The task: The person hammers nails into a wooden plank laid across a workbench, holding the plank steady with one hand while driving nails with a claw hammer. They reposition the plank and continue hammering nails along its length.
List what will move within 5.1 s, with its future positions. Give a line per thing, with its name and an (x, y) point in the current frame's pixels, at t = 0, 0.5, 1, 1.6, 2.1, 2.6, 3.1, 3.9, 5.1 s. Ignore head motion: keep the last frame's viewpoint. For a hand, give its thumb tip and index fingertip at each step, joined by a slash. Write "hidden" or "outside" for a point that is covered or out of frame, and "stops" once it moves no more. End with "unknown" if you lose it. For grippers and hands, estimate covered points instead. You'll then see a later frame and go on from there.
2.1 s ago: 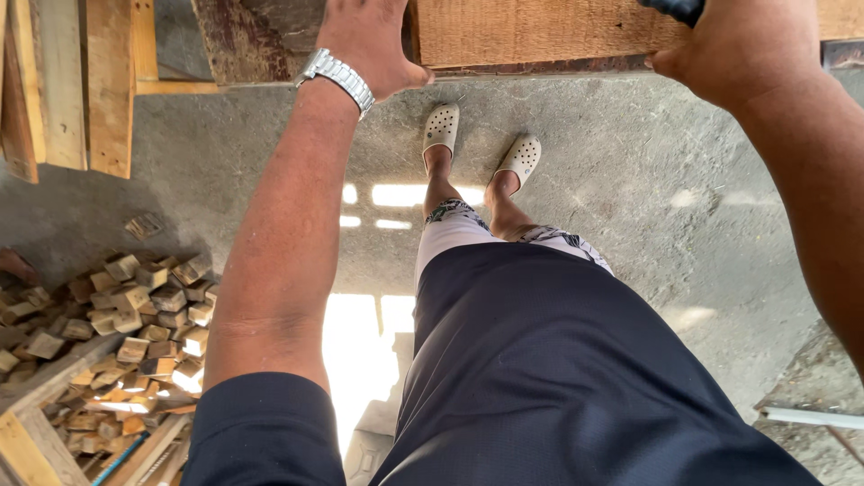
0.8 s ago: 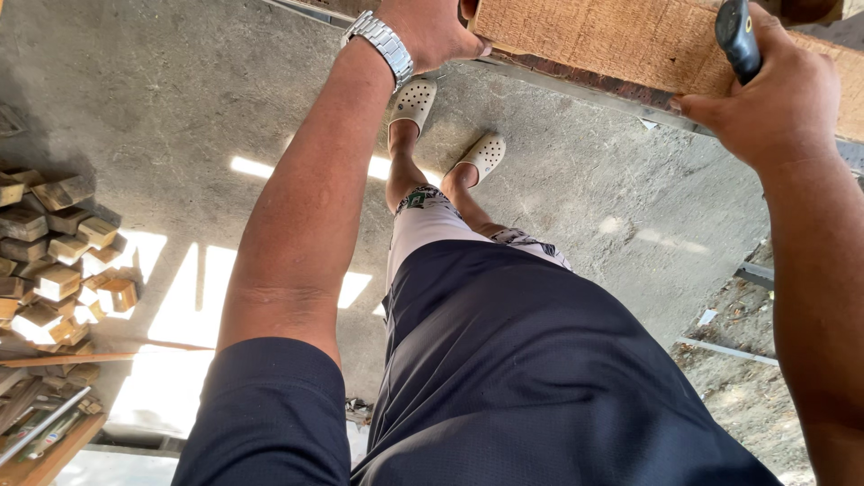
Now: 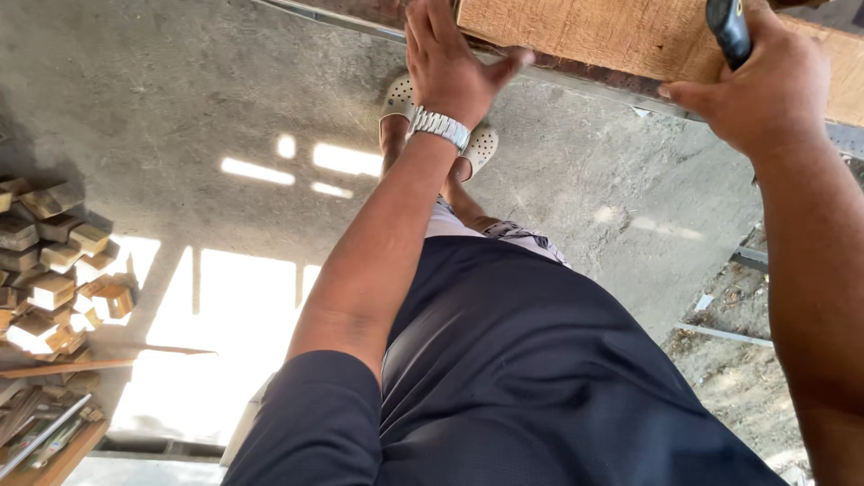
claw hammer with yellow and black handle: (730, 32) (761, 29) (747, 32) (689, 34) (725, 77) (594, 2) (595, 16) (586, 14) (605, 20)
long reddish-brown rough-sawn plank: (661, 35) (673, 29) (656, 34) (634, 37) (777, 64) (756, 56) (748, 58) (742, 58) (762, 62)
small pale wooden block: hidden (478, 22) (491, 34) hidden hidden (509, 24) (531, 57) (501, 34) (536, 54)
left hand: (524, 57)/outside (443, 38)/(431, 36) (485, 40)/(461, 32) (496, 44)/(480, 35) (498, 39)/(483, 30) (511, 41)/(496, 42) (528, 47)/(512, 47) (521, 49)/(504, 44) (513, 48)/(502, 49)
right hand: (669, 91)/(737, 12) (697, 77)/(750, 66) (688, 89)/(739, 51) (632, 93)/(697, 36) (547, 70)/(597, 7) (559, 63)/outside (560, 66)/(589, 15) (556, 63)/(579, 9) (572, 73)/(603, 22)

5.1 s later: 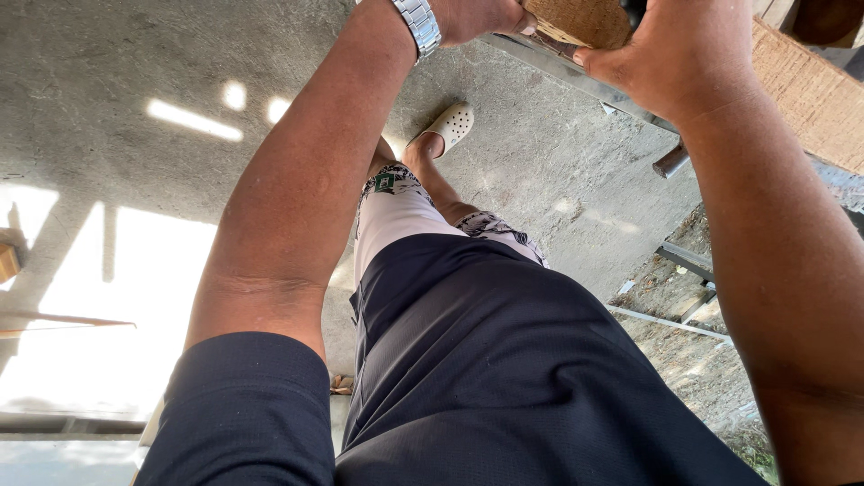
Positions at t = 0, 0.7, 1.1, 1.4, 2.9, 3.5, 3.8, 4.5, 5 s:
claw hammer with yellow and black handle: (635, 9) outside outside outside outside outside outside outside outside
small pale wooden block: (551, 34) outside outside outside outside outside outside outside outside
left hand: (529, 22)/(512, 20) (525, 21)/(507, 7) (531, 29)/outside (538, 43)/outside (550, 40)/outside (548, 44)/outside (549, 43)/outside (544, 37)/(504, 6) (544, 37)/(504, 15)
right hand: (587, 63)/(631, 11) (600, 56)/outside (596, 60)/outside (596, 60)/outside (598, 60)/outside (596, 59)/outside (598, 61)/outside (595, 59)/outside (593, 63)/outside

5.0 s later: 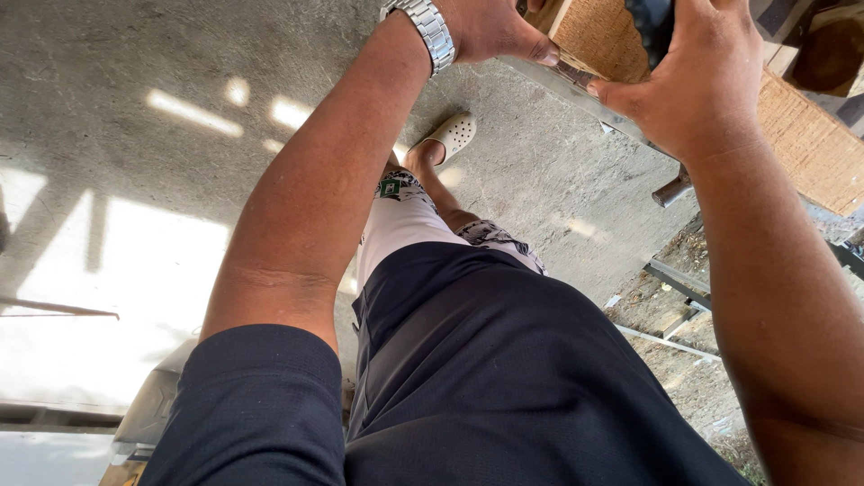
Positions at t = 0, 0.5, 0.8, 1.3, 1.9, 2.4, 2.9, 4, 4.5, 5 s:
claw hammer with yellow and black handle: (655, 30) (657, 30) (658, 38) (658, 44) (659, 49) (658, 52) (675, 237) (509, 252) (544, 245) (528, 222)
long reddish-brown rough-sawn plank: (786, 127) (788, 128) (790, 131) (789, 134) (790, 138) (783, 160) stops
bunch of dark nails: hidden hidden hidden hidden hidden hidden (373, 152) (463, 33) (476, 34) (503, 38)
left hand: (557, 62)/(519, 37) (552, 62)/(511, 45) (554, 59)/(518, 46) (545, 54)/(526, 49) (549, 58)/(524, 49) (539, 61)/(508, 41) (372, 128)/(381, 111) outside/(498, 3) (507, 9)/(517, 12) (554, 17)/(561, 28)
right hand: (602, 91)/outside (602, 91)/outside (610, 98)/outside (614, 98)/(667, 8) (615, 99)/(666, 23) (598, 107)/(666, 10) (658, 250)/(665, 223) (469, 294)/(477, 280) (493, 286)/(501, 275) (481, 267)/(490, 256)

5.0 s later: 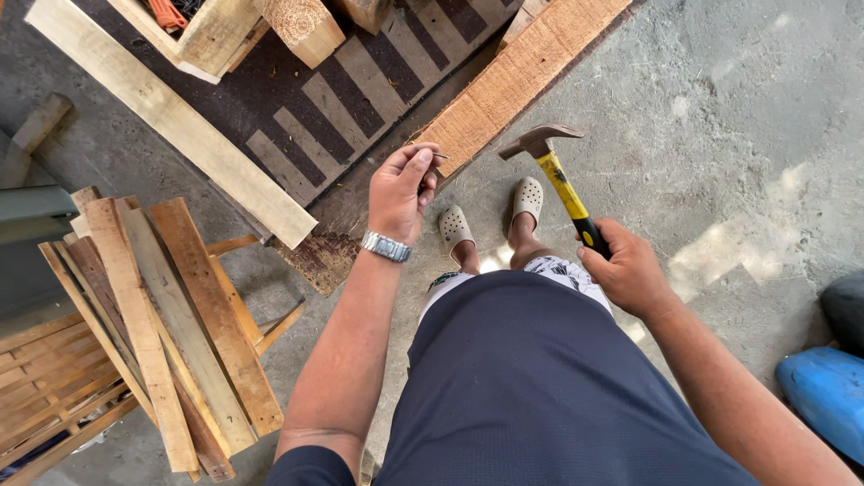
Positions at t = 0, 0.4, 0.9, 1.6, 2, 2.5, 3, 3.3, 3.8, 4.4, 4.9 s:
claw hammer with yellow and black handle: (568, 196) (558, 190) (547, 176) (532, 184) (554, 177) (554, 196) (527, 222) (530, 204) (527, 208) (538, 227) (565, 220)
single steel nail: (437, 154) (470, 136) (467, 140) stops
left hand: (425, 154)/(433, 148) (472, 138)/(472, 133) (467, 138)/(467, 133) (467, 139)/(466, 137) (444, 135)/(420, 102) (437, 133)/(436, 124) (434, 136)/(431, 125) (436, 137)/(433, 124) (435, 139)/(434, 124) (431, 141)/(431, 127) (436, 137)/(435, 121)
right hand: (583, 251)/(582, 238) (573, 244)/(575, 233) (570, 230)/(577, 211) (555, 227)/(564, 210) (568, 223)/(575, 213) (571, 237)/(578, 225) (552, 257)/(553, 241) (556, 237)/(559, 229) (549, 240)/(550, 226) (540, 257)/(543, 266) (613, 227)/(587, 223)

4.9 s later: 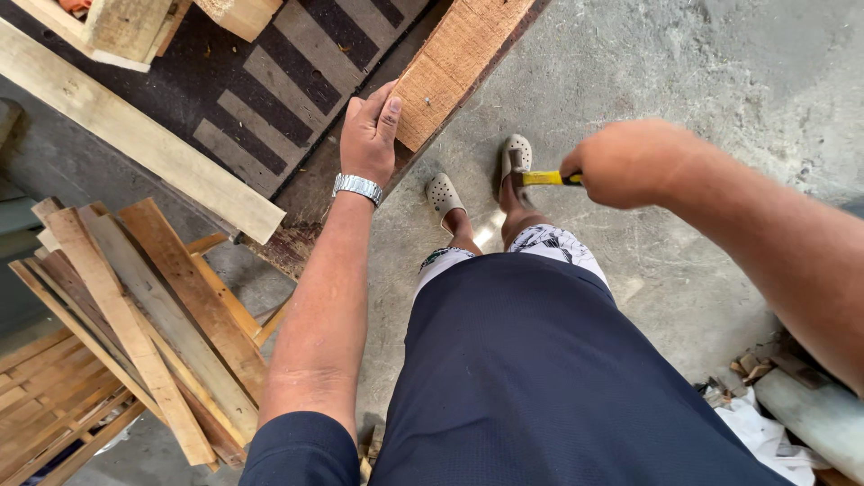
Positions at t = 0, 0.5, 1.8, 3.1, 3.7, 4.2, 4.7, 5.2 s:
claw hammer with yellow and black handle: (547, 178) (518, 146) outside (492, 96) (507, 137) (519, 152) (583, 146) (491, 149)
right hand: (597, 180)/(570, 178) (585, 134)/(540, 139) (505, 29)/outside (540, 163)/(538, 137) (531, 185)/(544, 177) (531, 195)/(539, 188) (532, 181)/(537, 179) (522, 184)/(537, 189)

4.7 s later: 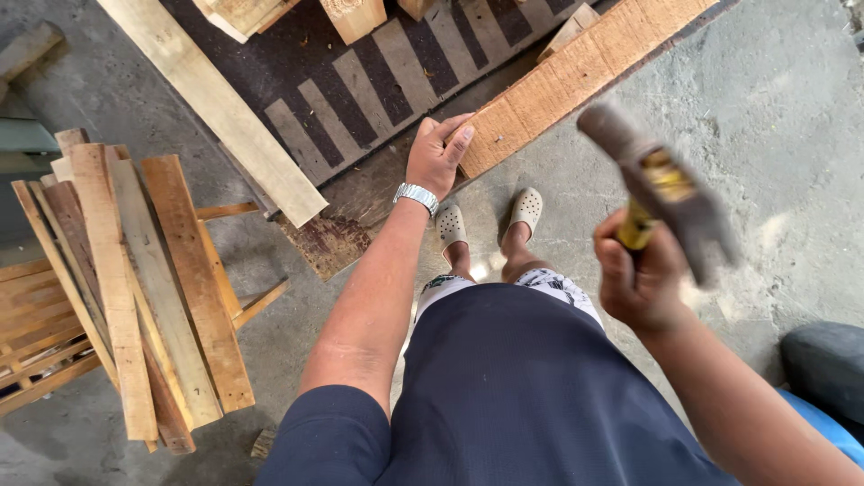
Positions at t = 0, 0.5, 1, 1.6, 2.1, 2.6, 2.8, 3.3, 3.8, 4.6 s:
claw hammer with yellow and black handle: (645, 209) (552, 194) (540, 198) (764, 256) (557, 186) (585, 157) (646, 201) (541, 184) (576, 180) (613, 210)
left hand: (471, 132)/(470, 118) (473, 131)/(472, 117) (473, 130)/(474, 116) (474, 132)/(475, 118) (474, 130)/(475, 117) (472, 125)/(473, 114) (466, 132)/(472, 121) (466, 128)/(473, 115) (464, 127)/(472, 114) (390, 217)/(391, 191)
right hand: (596, 227)/(596, 227) (574, 229)/(583, 237) (561, 234)/(577, 238) (617, 226)/(610, 225) (581, 224)/(592, 228) (597, 212)/(601, 216) (594, 222)/(598, 223) (569, 212)/(585, 217) (568, 214)/(584, 214) (635, 218)/(623, 272)

